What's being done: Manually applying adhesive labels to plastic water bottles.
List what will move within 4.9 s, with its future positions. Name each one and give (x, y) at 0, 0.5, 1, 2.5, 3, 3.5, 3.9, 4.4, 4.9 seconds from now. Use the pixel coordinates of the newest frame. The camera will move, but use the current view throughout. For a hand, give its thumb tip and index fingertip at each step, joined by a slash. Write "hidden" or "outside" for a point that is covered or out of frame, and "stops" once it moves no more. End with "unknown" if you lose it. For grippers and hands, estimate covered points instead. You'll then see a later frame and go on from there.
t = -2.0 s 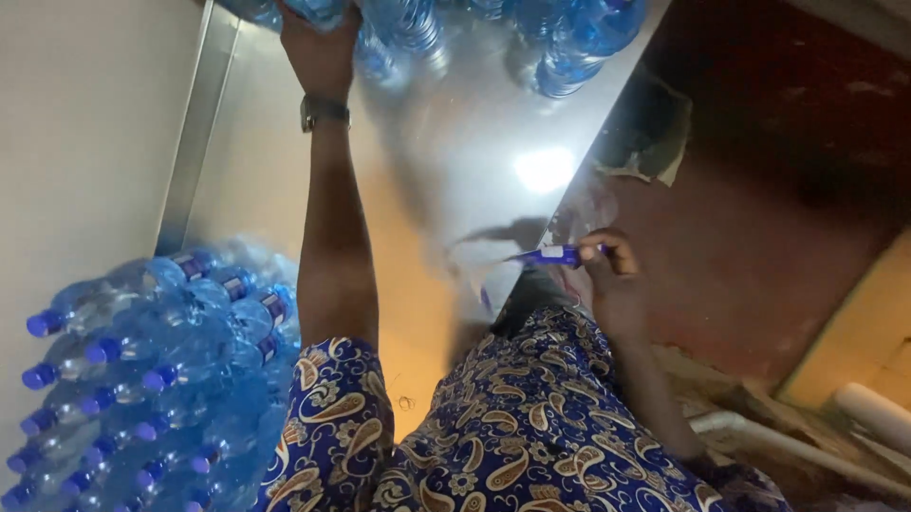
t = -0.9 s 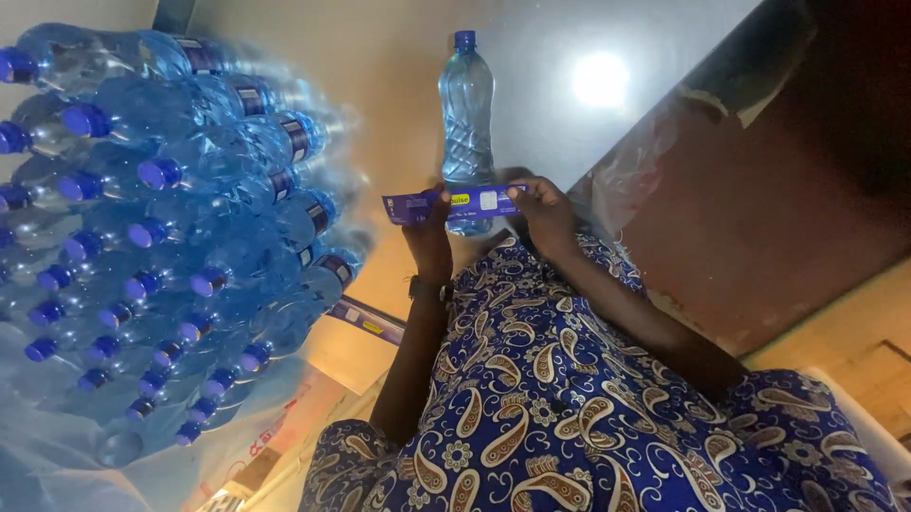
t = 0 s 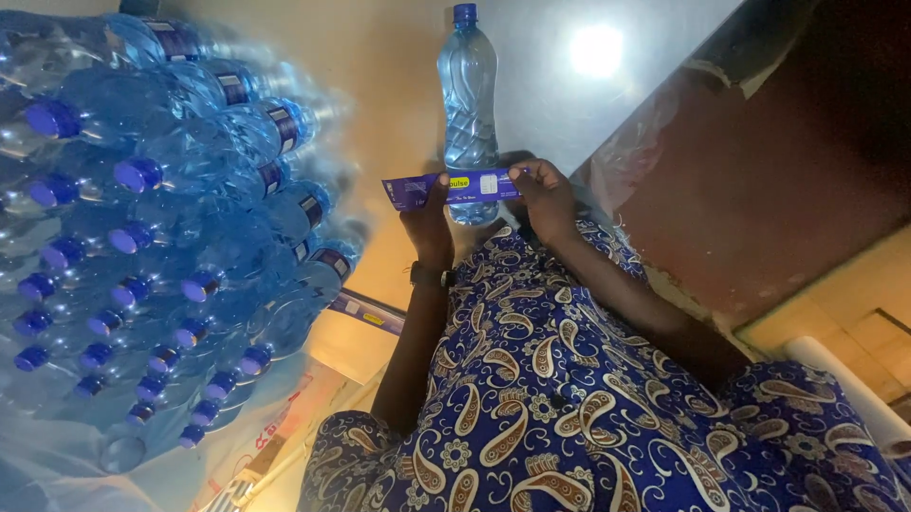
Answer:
blue plastic water bottle: (468, 114) (467, 116) (448, 126) (538, 142) (494, 171) (305, 215) (263, 198) (272, 205) (272, 205)
purple adhesive label: (455, 186) (454, 185) (453, 187) (512, 251) (492, 278) hidden hidden hidden hidden
purple adhesive label: hidden hidden hidden hidden hidden hidden (381, 302) (382, 313) (391, 261)
left hand: (450, 163)/(438, 168) (448, 166)/(440, 171) (430, 179)/(447, 183) (465, 200)/(479, 201) (427, 231)/(477, 189) (373, 287)/(370, 281) (365, 296)/(373, 310) (385, 314)/(377, 308) (362, 253)/(359, 237)
right hand: (513, 169)/(511, 169) (504, 166)/(502, 164) (482, 157)/(478, 161) (589, 136)/(481, 113) (465, 242)/(428, 175) (331, 230)/(295, 181) (286, 221)/(259, 163) (383, 290)/(377, 272) (401, 239)/(403, 234)

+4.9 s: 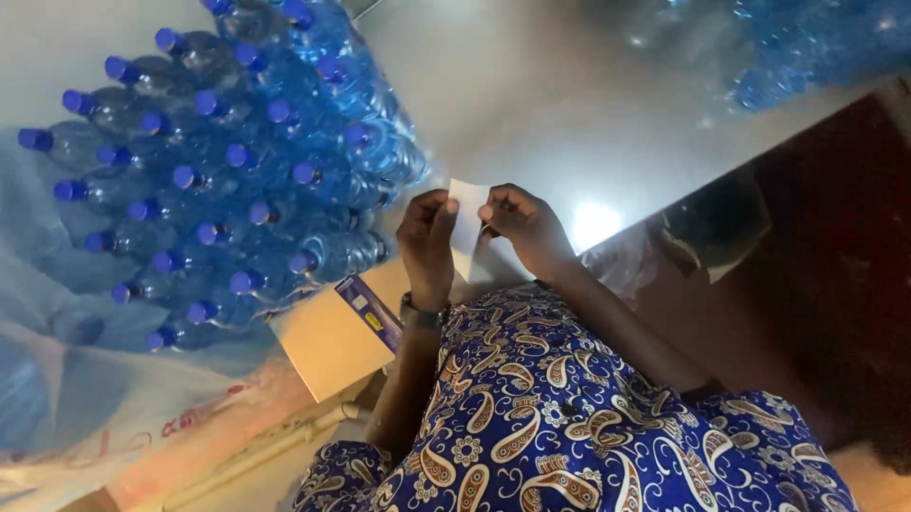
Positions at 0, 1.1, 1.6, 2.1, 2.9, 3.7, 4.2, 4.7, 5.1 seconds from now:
blue plastic water bottle: hidden hidden hidden hidden hidden hidden hidden outside (593, 113)
purple adhesive label: (465, 225) (666, 154) (546, 193) (533, 152) (542, 97) (597, 145) (657, 146) (720, 174) (624, 186)
white backing paper strip: hidden (331, 234) (456, 218) (577, 203) (520, 238) hidden hidden hidden hidden
left hand: (452, 204)/(449, 196) (356, 175)/(338, 182) (572, 200)/(576, 200) (527, 188)/(541, 186) (495, 149)/(506, 148) (583, 197)/(570, 173) (644, 177)/(644, 121) outside (603, 130)/(574, 127)
right hand: (484, 208)/(481, 210) (694, 165)/(690, 173) (589, 213)/(583, 197) (606, 214)/(607, 200) (543, 251)/(531, 242) (623, 272)/(634, 277) (686, 199)/(690, 202) (769, 223)/(764, 224) (701, 185)/(700, 196)

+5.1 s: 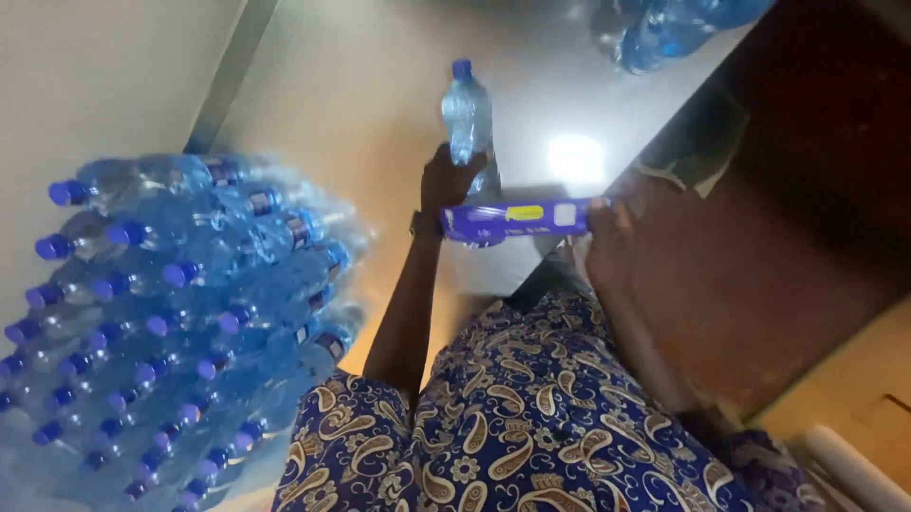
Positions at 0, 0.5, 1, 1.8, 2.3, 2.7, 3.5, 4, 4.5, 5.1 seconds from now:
blue plastic water bottle: (470, 142) (454, 193) (454, 193) (455, 192) (440, 212) (428, 216) (433, 220) (442, 231) (348, 298) (300, 338)
purple adhesive label: (521, 218) (450, 244) (449, 249) (448, 249) (441, 261) (432, 260) (435, 291) (428, 310) hidden hidden
stack of purple labels: (351, 398) (351, 398) (351, 398) (351, 398) (351, 398) (351, 398) (351, 398) (351, 398) (351, 398) (372, 386)
left hand: (490, 149)/(466, 146) (448, 238)/(434, 226) (438, 240)/(430, 241) (437, 239)/(434, 244) (432, 254)/(438, 257) (443, 278)/(432, 264) (404, 271)/(407, 273) (416, 325)/(390, 283) (356, 339)/(353, 320) (362, 368)/(354, 378)
right hand: (593, 198)/(602, 199) (503, 231)/(505, 244) (498, 231)/(495, 247) (488, 232)/(483, 246) (465, 237)/(465, 238) (449, 279)/(452, 242) (444, 203)/(406, 204) (458, 231)/(410, 202) (353, 325)/(342, 269) (319, 355)/(288, 314)

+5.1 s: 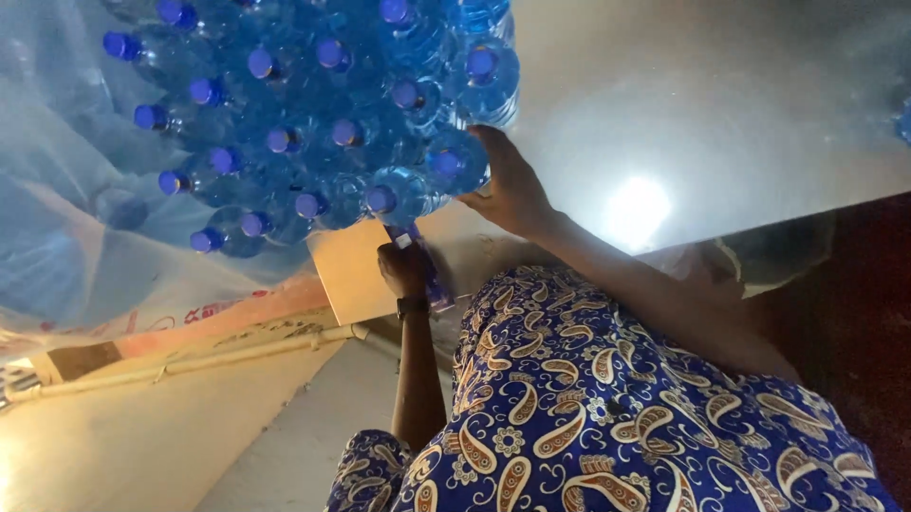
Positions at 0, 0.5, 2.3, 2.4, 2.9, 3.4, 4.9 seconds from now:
purple adhesive label: hidden hidden (694, 211) (697, 227) (699, 174) (703, 205) (762, 155)
white backing paper strip: hidden hidden hidden hidden (725, 210) (628, 208) hidden
left hand: (414, 242)/(399, 247) (390, 269)/(368, 250) (685, 202)/(678, 142) (709, 215)/(709, 193) (634, 178)/(658, 162) (645, 124)/(653, 120) (757, 250)/(792, 186)
right hand: (454, 191)/(468, 129) (509, 216)/(519, 179) (734, 216)/(714, 228) (715, 222)/(704, 227) (776, 230)/(774, 216) (614, 260)/(601, 247) (730, 256)/(729, 235)

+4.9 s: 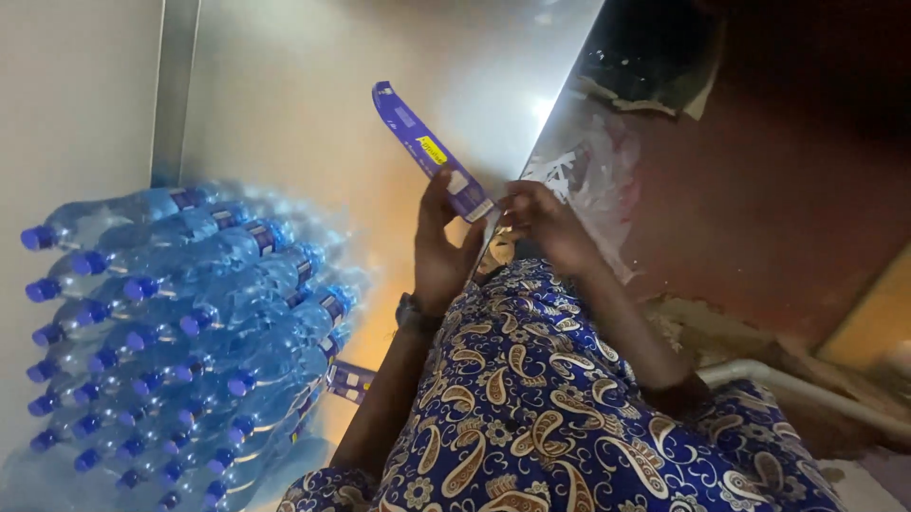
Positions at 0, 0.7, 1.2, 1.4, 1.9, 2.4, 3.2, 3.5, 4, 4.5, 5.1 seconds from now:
blue plastic water bottle: hidden outside (449, 135) (433, 156) (435, 156) (435, 156) (432, 166) (418, 179) (429, 178) (433, 173) (415, 198)
purple adhesive label: (431, 151) (610, 122) (477, 165) (429, 189) (431, 224) (429, 216) (434, 221) (427, 230) (426, 231) (435, 245) (419, 294)
left hand: (484, 221)/(443, 170) outside (459, 146)/(442, 138) (457, 198)/(440, 173) (414, 213)/(414, 207) (413, 205)/(409, 206) (426, 222)/(423, 224) (443, 244)/(420, 222) (407, 227)/(407, 232) (400, 227)/(406, 231) (418, 294)/(405, 253)
right hand: (518, 208)/(512, 187) (668, 157)/(667, 153) (535, 144)/(546, 147) (486, 170)/(493, 171) (478, 202)/(481, 210) (475, 189)/(480, 204) (460, 195)/(457, 192) (446, 195)/(445, 202) (410, 168)/(437, 152) (440, 148)/(408, 150) (436, 200)/(375, 174)

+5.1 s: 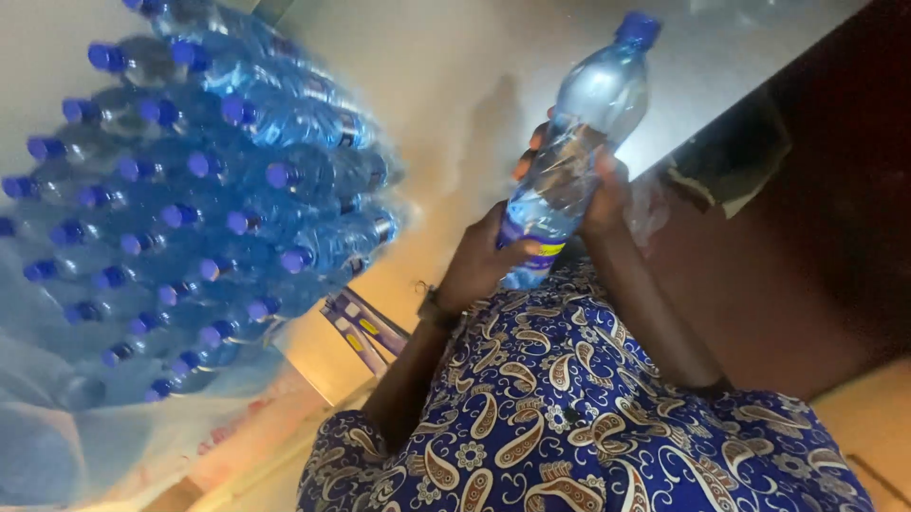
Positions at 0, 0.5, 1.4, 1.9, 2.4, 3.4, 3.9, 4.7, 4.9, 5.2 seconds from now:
blue plastic water bottle: (576, 154) (398, 187) (365, 206) stops
purple adhesive label: hidden hidden (373, 315) (424, 252) (460, 247) (564, 182) (597, 228) (550, 174) (542, 114) (450, 38)
stack of purple labels: (363, 330) (349, 336) (337, 338) stops
white backing paper strip: hidden hidden hidden hidden hidden (448, 179) (562, 209) (501, 249) (465, 200) (468, 181)
narrow white backing strip: hidden hidden hidden hidden hidden hidden hidden (664, 194) (803, 166) (729, 234)
left hand: (546, 242)/(528, 201) (382, 306)/(364, 304) (391, 331)/(388, 326) (405, 246)/(400, 244) (433, 202)/(429, 209) (428, 165)/(418, 163) (594, 236)/(585, 176) (491, 160)/(496, 146) (410, 124)/(411, 108) (428, 107)/(429, 102)
right hand: (607, 163)/(546, 113) (389, 227)/(395, 160) (419, 276)/(417, 253) (434, 233)/(440, 243) (487, 210)/(488, 223) (620, 186)/(623, 192) (630, 227)/(627, 225) (723, 207)/(719, 197) (909, 235)/outside (781, 231)/(775, 209)

